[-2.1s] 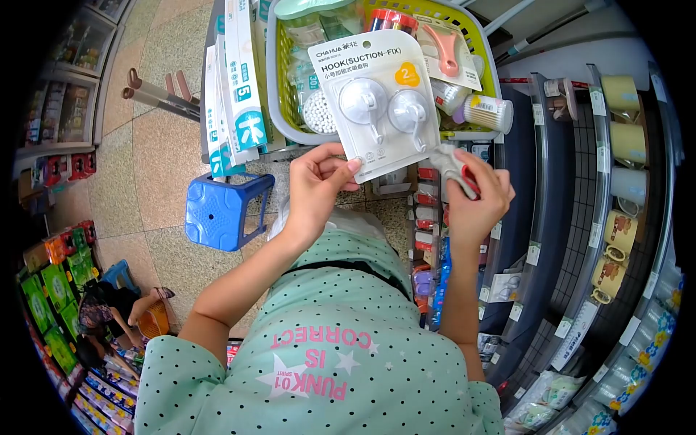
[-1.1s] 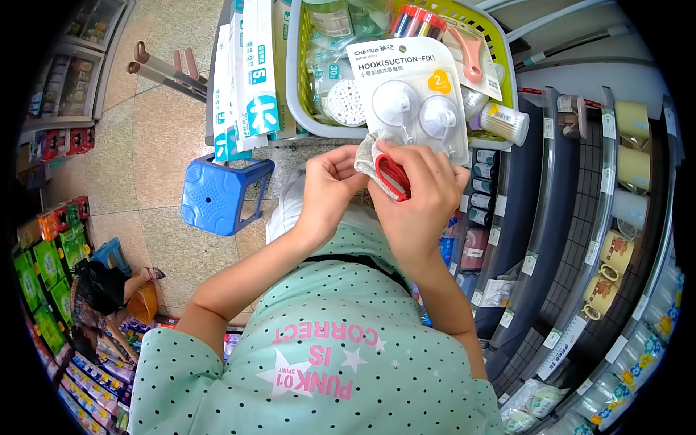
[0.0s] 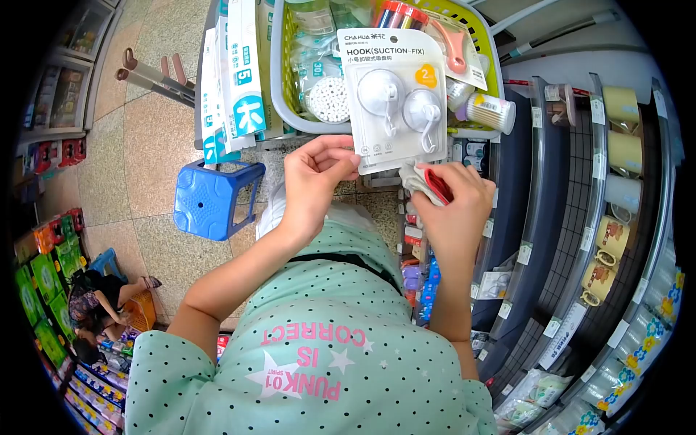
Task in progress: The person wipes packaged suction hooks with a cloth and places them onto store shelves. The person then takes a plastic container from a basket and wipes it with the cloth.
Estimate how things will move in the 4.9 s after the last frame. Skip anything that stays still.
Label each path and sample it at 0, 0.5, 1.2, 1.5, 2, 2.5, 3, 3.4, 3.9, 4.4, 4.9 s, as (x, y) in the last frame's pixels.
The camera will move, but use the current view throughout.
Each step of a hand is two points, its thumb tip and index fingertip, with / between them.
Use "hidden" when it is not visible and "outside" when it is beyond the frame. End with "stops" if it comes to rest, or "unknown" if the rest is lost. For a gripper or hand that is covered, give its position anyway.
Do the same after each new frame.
white pack of suction hooks: (395, 100) (394, 100) (375, 112) (375, 111) (378, 110) (379, 109) (378, 109) (379, 109) (378, 108) (363, 116) (375, 110)
grey cloth with red trim: (425, 183) (484, 138) (408, 83) (411, 97) (443, 101) (453, 95) (453, 97) (439, 153) (476, 146) (349, 62) (400, 60)
left hand: (357, 157)/(354, 141) (366, 161)/(362, 147) (335, 167)/(332, 156) stops
right hand: (419, 191)/(425, 172) (492, 158)/(498, 121) (441, 98)/(408, 82) (436, 104)/(415, 92) (462, 111)/(445, 94) (469, 110)/(456, 89) (471, 112)/(458, 90) (436, 157)/(439, 135) (484, 162)/(484, 123) (363, 75)/(344, 67) (415, 83)/(397, 59)

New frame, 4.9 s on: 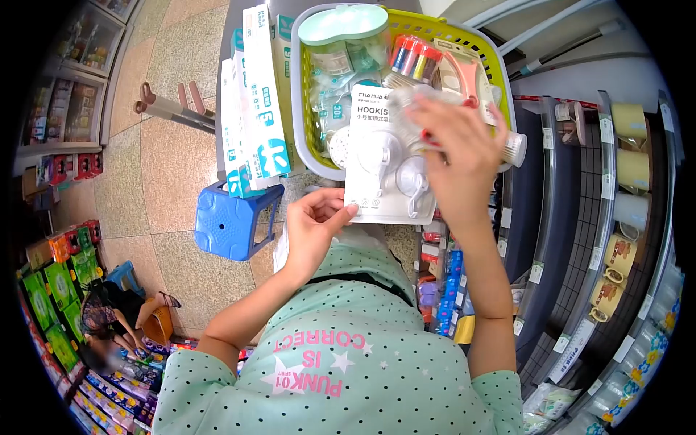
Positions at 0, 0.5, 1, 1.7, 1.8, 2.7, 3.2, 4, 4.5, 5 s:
white pack of suction hooks: (394, 154) (396, 155) (395, 154) (453, 119) (446, 132) (422, 167) (419, 168) (423, 167) (410, 150) (414, 132)
grey cloth with red trim: (418, 114) (455, 123) (468, 130) (474, 183) (474, 189) (494, 196) (495, 198) (512, 209) (446, 99) (380, 145)
left hand: (356, 208)/(350, 197) (353, 204)/(349, 192) (354, 206)/(348, 193) (380, 222)/(405, 192) (397, 227)/(425, 198) (418, 245)/(436, 226) (346, 176)/(356, 181) (367, 206)/(371, 199) (370, 209)/(371, 196) (367, 211)/(368, 189)
right hand: (431, 136)/(415, 116) (468, 147)/(450, 126) (484, 153)/(464, 134) (477, 198)/(503, 172) (477, 198)/(498, 174) (508, 202)/(516, 187) (507, 205)/(516, 189) (508, 220)/(542, 211) (447, 131)/(447, 96) (378, 182)/(360, 158)

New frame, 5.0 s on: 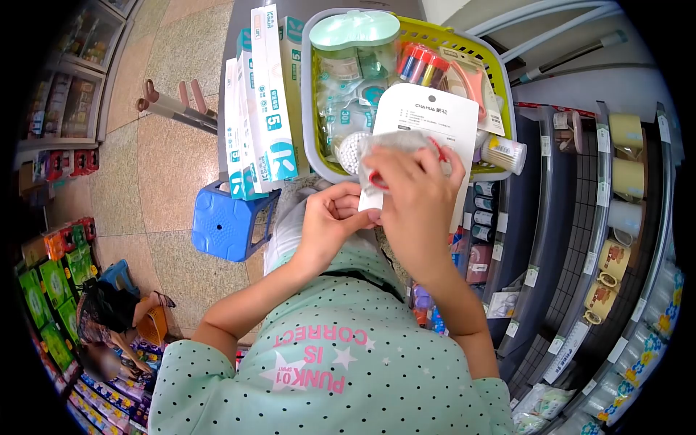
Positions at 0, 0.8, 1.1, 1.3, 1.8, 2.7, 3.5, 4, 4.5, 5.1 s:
white pack of suction hooks: (422, 141) (414, 147) (412, 147) (411, 149) (410, 149) (406, 151) (405, 151) (410, 147) (456, 142) (543, 200)
grey cloth with red trim: (391, 154) (412, 214) (450, 208) (487, 204) (467, 173) (408, 116) (405, 114) (473, 115) (474, 87) (474, 87)
left hand: (375, 217)/(376, 196) (375, 202)/(377, 196) (379, 203)/(374, 203) (380, 202)/(374, 204) (380, 202)/(373, 206) (380, 203)/(370, 208) (378, 202)/(368, 207) (380, 203)/(373, 207) (415, 230)/(411, 216) (491, 268)/(516, 248)
right hand: (388, 189)/(372, 166) (422, 234)/(409, 217) (455, 228)/(440, 212) (490, 223)/(484, 200) (471, 192)/(463, 169) (424, 128)/(404, 111) (423, 134)/(399, 115) (471, 135)/(467, 101) (442, 211)/(465, 170) (515, 259)/(526, 229)

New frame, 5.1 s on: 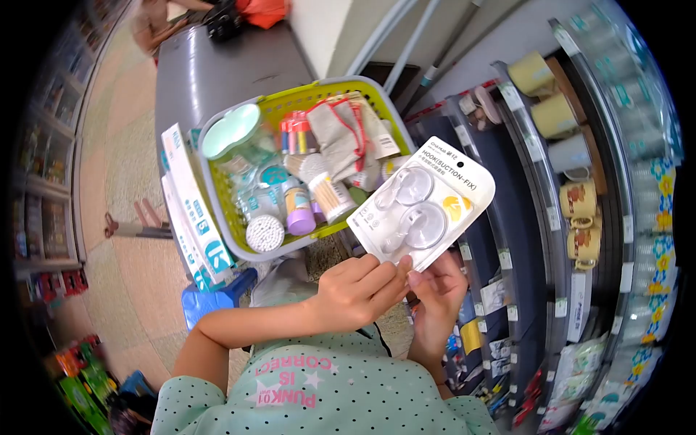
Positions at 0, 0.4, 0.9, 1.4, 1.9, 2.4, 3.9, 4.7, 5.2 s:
white pack of suction hooks: (422, 204) (461, 243) (488, 302) (478, 319) (489, 307) (491, 304) stops
left hand: (397, 286)/(404, 261) (430, 296)/(436, 282) (464, 301)/(466, 292) (460, 315)/(463, 307) (477, 301)/(478, 297) (485, 297)/(486, 292) (494, 292)/(495, 286) (488, 292)/(490, 286) (487, 289)/(488, 284)
right hand: (410, 270)/(420, 237) (464, 294)/(471, 272) (473, 335)/(479, 322) (464, 342)/(470, 337) (480, 323)/(483, 322) (486, 316)/(491, 316) (493, 310)/(498, 306) (490, 312)/(492, 312) (491, 311)/(493, 312)

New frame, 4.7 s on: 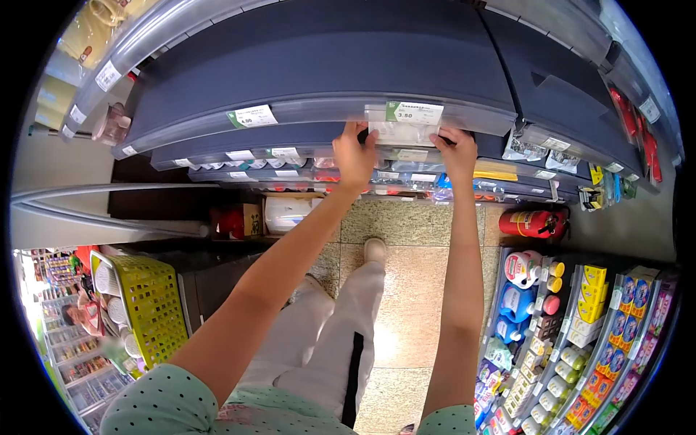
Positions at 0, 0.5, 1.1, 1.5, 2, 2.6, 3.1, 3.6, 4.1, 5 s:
left hand: (373, 133)/(363, 126) (371, 130)/(362, 126) (372, 130)/(364, 124) (373, 130)/(367, 120) (376, 130)/(370, 117) (372, 137)/(364, 117) (357, 233)/(351, 198) (226, 341)/(220, 325) (217, 401)/(220, 395) (211, 360)/(208, 358)
right hand: (429, 136)/(437, 130) (428, 134)/(436, 129) (429, 136)/(437, 128) (428, 137)/(437, 127) (430, 135)/(437, 123) (434, 137)/(444, 121) (377, 218)/(385, 199) (221, 333)/(219, 319) (250, 396)/(253, 382) (225, 343)/(216, 340)

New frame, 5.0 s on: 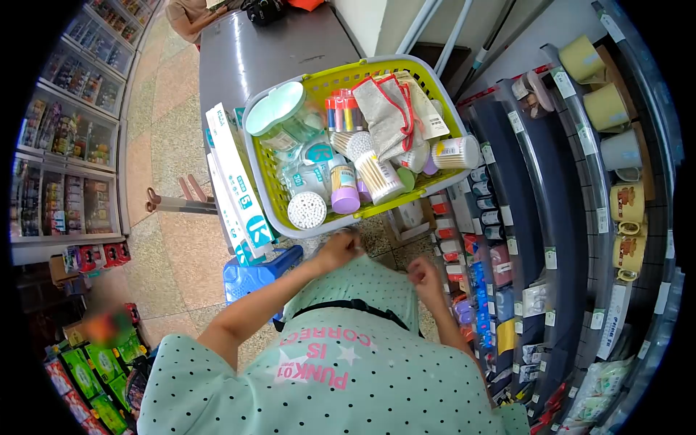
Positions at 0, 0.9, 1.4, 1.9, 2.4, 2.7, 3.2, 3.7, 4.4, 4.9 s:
grey cloth with red trim: (386, 116) (386, 116) (388, 107) (361, 153) (368, 192) (380, 182) (408, 190) (363, 195) (355, 197) (421, 180)
clear plastic container with mint-green lid: (283, 119) (283, 119) (283, 119) (283, 119) (283, 119) (283, 119) (283, 119) (284, 116) (297, 122) (342, 177)
left hand: (362, 258)/(355, 250) (392, 284)/(413, 260) (353, 193)/(355, 160) (365, 192)/(341, 136) (349, 214)/(352, 176) (343, 192)/(345, 151) (269, 142)/(247, 100) (274, 150)/(253, 109) (299, 146)/(267, 107) (333, 210)/(314, 147)
right hand: (409, 276)/(410, 268) (416, 162)/(393, 126) (408, 146)/(402, 128) (387, 187)/(384, 164) (362, 205)/(354, 148) (392, 193)/(380, 177) (405, 200)/(418, 194) (380, 210)/(367, 201) (353, 208)/(364, 199) (411, 187)/(430, 174)

